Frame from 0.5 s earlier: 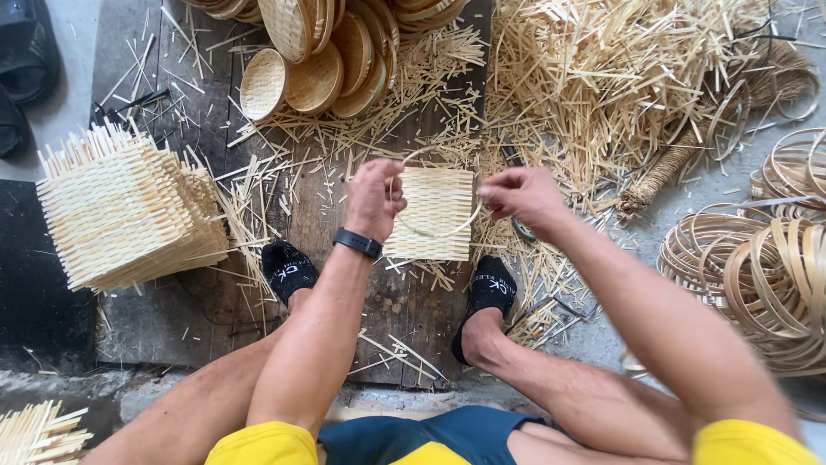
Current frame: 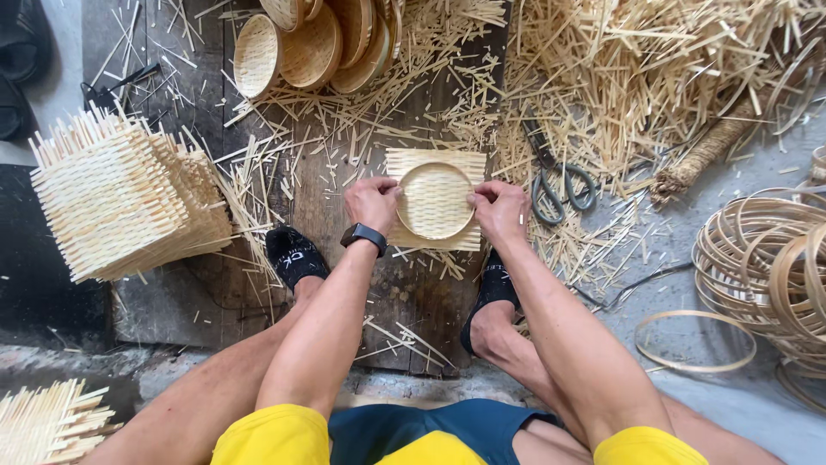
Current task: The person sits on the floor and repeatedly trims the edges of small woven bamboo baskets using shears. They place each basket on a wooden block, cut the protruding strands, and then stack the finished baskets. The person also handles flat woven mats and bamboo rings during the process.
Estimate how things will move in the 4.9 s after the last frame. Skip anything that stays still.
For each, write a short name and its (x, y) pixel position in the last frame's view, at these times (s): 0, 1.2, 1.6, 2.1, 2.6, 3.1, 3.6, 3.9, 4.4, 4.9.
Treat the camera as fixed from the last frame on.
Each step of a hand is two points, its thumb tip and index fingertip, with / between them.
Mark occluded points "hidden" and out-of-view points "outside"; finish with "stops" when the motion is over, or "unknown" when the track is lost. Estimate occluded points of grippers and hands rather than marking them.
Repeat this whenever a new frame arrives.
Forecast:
thin bamboo ring: (435, 201) (432, 199) (441, 195) (442, 201) (438, 202) (459, 176) (433, 192) (450, 175) (451, 187) (449, 187)
woven bamboo mat: (435, 200) (435, 200) (442, 192) (441, 199) (437, 200) (460, 178) (444, 195) (459, 178) (459, 191) (456, 193)
round wooden block: hidden hidden hidden hidden hidden hidden (436, 194) (451, 182) (453, 192) (451, 191)
large metal shears: (554, 174) (554, 174) (554, 174) (554, 174) (554, 174) (554, 174) (550, 174) (557, 196) (513, 212) (517, 203)
left hand: (396, 189)/(392, 181) (398, 185)/(395, 182) (438, 162)/(437, 149) (443, 154)/(447, 156) (444, 155)/(439, 164) (452, 187)/(445, 176) (452, 218)/(426, 175) (464, 204)/(466, 172) (470, 210)/(441, 167) (462, 214)/(443, 167)
right hand: (471, 197)/(475, 189) (466, 191)/(472, 183) (452, 206)/(456, 219) (430, 229)/(434, 248) (464, 181)/(471, 188) (657, 165)/(688, 162) (548, 202)/(573, 173) (540, 227)/(546, 218) (515, 236)/(544, 221) (530, 220)/(546, 213)

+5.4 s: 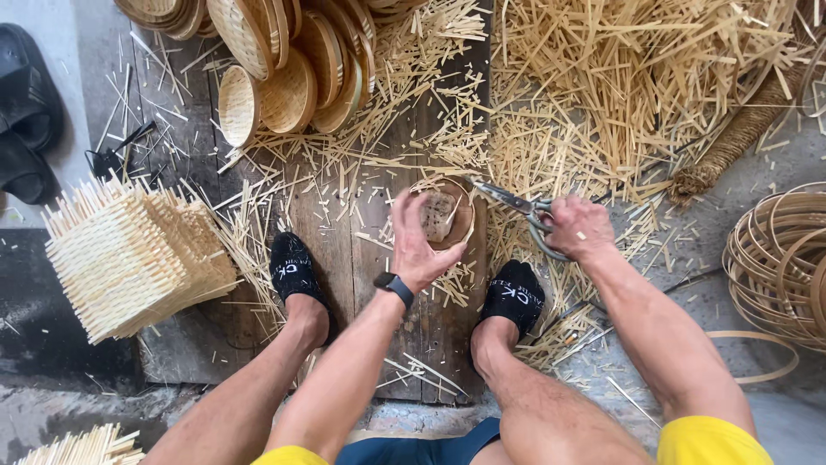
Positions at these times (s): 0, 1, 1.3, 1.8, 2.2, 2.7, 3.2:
thin bamboo ring: (438, 213) (445, 222) stops
round wooden block: (440, 216) (447, 217) (451, 222) (449, 229) (450, 229) (445, 226) (451, 229)
large metal shears: (529, 209) (521, 215) (508, 210) (505, 210) (502, 209) (509, 211) (520, 212)
left hand: (453, 240)/(424, 195) (453, 236)/(433, 196) (453, 245)/(445, 198) (434, 249)/(454, 206) (460, 249)/(440, 197) (459, 245)/(426, 201) (445, 253)/(447, 210)
right hand: (544, 220)/(561, 212) (536, 223)/(553, 214) (532, 233)/(549, 209) (528, 221)/(541, 203) (522, 224)/(540, 202) (532, 222)/(545, 217) (546, 218)/(557, 213)

